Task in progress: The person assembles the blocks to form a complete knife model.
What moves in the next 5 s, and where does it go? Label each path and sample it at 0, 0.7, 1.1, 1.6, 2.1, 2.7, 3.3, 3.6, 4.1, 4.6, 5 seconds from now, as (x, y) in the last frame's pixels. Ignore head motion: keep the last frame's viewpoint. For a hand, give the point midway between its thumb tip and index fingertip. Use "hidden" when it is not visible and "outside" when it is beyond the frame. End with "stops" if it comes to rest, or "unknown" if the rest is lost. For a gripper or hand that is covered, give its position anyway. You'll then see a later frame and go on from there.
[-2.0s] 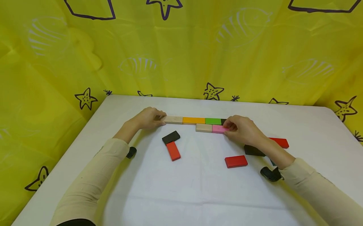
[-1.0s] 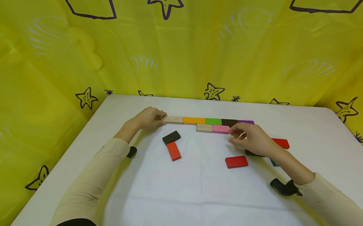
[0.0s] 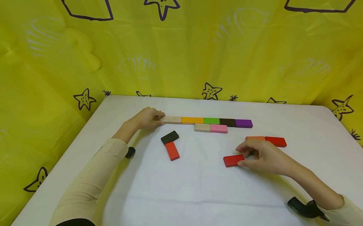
red block: (234, 161) (231, 158) (220, 150) (209, 141) (204, 136) (203, 135) stops
right hand: (241, 161) (239, 161) (229, 152) (217, 143) (211, 139) (210, 138) (208, 137) (208, 137) (200, 141) (183, 151) (178, 153)

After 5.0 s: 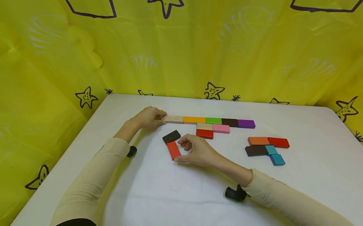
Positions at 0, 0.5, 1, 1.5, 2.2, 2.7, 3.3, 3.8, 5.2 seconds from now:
bright orange-red block: (174, 150) (173, 149) (174, 148) (178, 146) (196, 141) (213, 139) (224, 136) (223, 135) (219, 134)
right hand: (180, 153) (177, 151) (178, 150) (187, 149) (207, 145) (223, 143) (233, 140) (232, 139) (220, 138)

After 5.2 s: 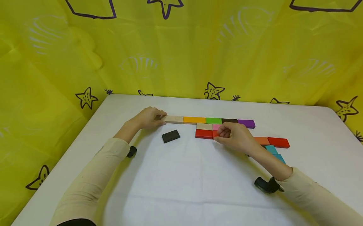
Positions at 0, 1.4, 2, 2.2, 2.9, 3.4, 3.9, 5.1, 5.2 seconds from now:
black block: (171, 136) (171, 136) (171, 136) (171, 136) (171, 136) (171, 137) (176, 140) (205, 145) (205, 145)
right hand: (220, 138) (199, 138) (188, 137) (184, 136) (177, 135) (178, 138) (183, 141) (213, 148) (213, 148)

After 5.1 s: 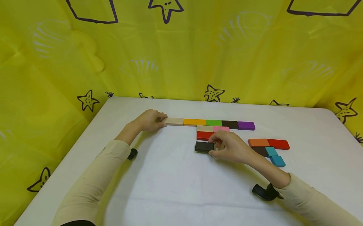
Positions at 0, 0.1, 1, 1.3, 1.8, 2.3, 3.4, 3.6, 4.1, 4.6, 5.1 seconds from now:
dark brown block: (259, 151) (259, 151) (259, 151) (259, 151) (259, 151) hidden (257, 152) (257, 152) (255, 153) (246, 151) (233, 147)
left hand: (168, 124) (168, 124) (169, 124) (169, 123) (172, 119) (205, 132) (214, 141) stops
right hand: (213, 150) (214, 150) (214, 147) (213, 147) (213, 146) (229, 144) (260, 155) (263, 154) (263, 157) (255, 155) (242, 151)

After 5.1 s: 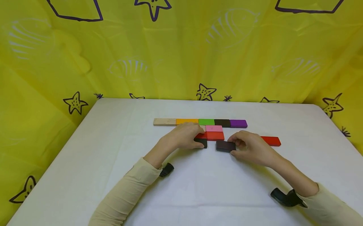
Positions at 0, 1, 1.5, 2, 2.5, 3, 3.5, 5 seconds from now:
dark brown block: (226, 146) (216, 144) stops
salmon orange block: (253, 140) (253, 140) (253, 140) (253, 140) (253, 140) (253, 140) (249, 142) (234, 134)
right hand: (234, 149) (224, 145) (224, 145) (224, 145) (235, 143) (249, 142) (256, 142) (242, 136)

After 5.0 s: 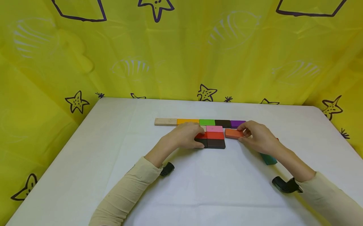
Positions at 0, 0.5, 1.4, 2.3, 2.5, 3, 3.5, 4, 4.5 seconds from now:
red block: (269, 140) (269, 140) (269, 140) (269, 140) (269, 140) (266, 141) (267, 140) (260, 136) (248, 137)
right hand: (242, 136) (239, 135) (236, 132) (262, 134) (270, 135) (276, 142) (277, 144) (271, 141) (255, 142)

